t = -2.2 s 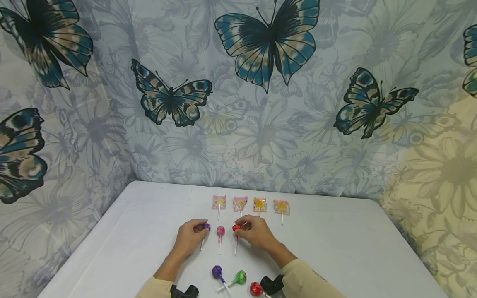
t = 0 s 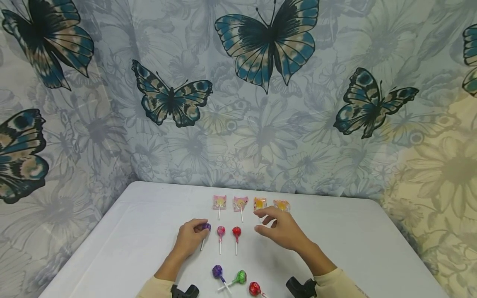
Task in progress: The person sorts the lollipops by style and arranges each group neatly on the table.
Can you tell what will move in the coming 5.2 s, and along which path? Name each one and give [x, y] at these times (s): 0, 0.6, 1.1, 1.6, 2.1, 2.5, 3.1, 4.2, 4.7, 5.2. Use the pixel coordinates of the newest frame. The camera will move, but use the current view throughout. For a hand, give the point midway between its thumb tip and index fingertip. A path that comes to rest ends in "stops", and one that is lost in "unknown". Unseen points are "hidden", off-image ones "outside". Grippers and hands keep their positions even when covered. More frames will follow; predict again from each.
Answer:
dark red round lollipop: [256, 291] [256, 291] [256, 291] [256, 291] [256, 291] [258, 289] [260, 287] [273, 253] [271, 235] [265, 227]
right hand: [261, 222] [272, 238] [269, 261] [262, 275] [257, 287] [258, 292] [260, 287] [277, 254] [276, 235] [271, 225]

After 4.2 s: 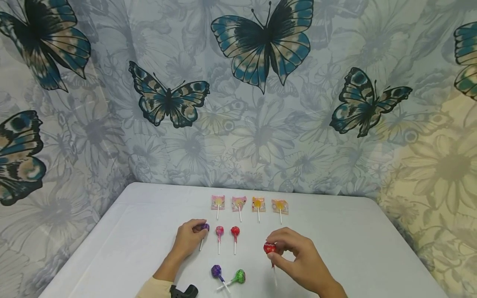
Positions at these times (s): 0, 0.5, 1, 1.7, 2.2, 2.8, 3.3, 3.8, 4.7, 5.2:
dark red round lollipop: [271, 251] [269, 233] [263, 225] [256, 225] [253, 229] [252, 232] stops
right hand: [274, 252] [274, 233] [268, 224] [262, 224] [258, 229] [257, 231] [257, 232] [256, 230] [260, 225] [269, 228]

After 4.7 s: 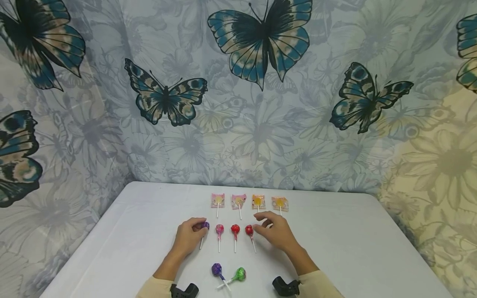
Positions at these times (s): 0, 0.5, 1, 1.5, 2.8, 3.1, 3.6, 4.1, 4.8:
green round lollipop: [239, 275] [239, 275] [239, 275] [239, 275] [239, 275] [239, 276] [242, 272] [247, 267] [261, 247]
right hand: [260, 223] [269, 226] [268, 243] [253, 258] [243, 277] [245, 278] [247, 272] [249, 266] [267, 247]

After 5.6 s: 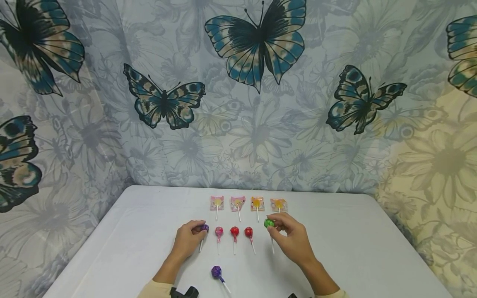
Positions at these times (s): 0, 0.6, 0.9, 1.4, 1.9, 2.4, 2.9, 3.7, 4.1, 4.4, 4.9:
right hand: [275, 224] [271, 221] [271, 222] [269, 225] [269, 227] [269, 226] [273, 220] [267, 225] [251, 244] [238, 257] [223, 271]

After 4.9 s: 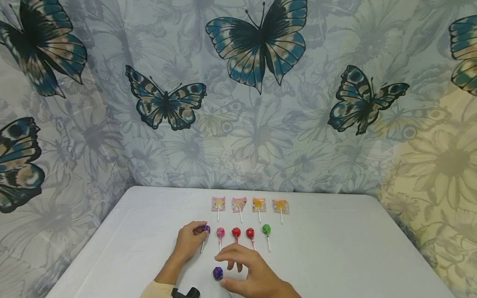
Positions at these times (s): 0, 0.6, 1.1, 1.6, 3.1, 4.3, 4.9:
purple round lollipop: [218, 274] [218, 274] [220, 276] [221, 279] [244, 250] [286, 217] [287, 218]
right hand: [225, 272] [221, 276] [219, 280] [222, 283] [247, 252] [292, 216] [292, 216]

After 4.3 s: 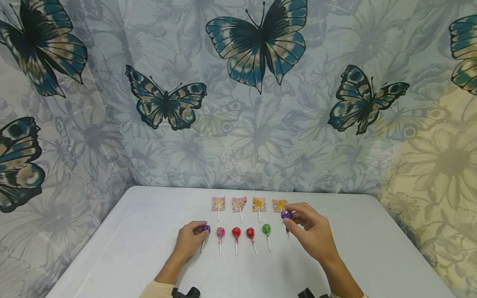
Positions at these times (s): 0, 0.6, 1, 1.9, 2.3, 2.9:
purple round lollipop: [286, 217] [287, 218] [286, 221] [283, 228] [282, 230] hidden
right hand: [292, 216] [292, 215] [291, 219] [288, 227] [288, 229] unknown

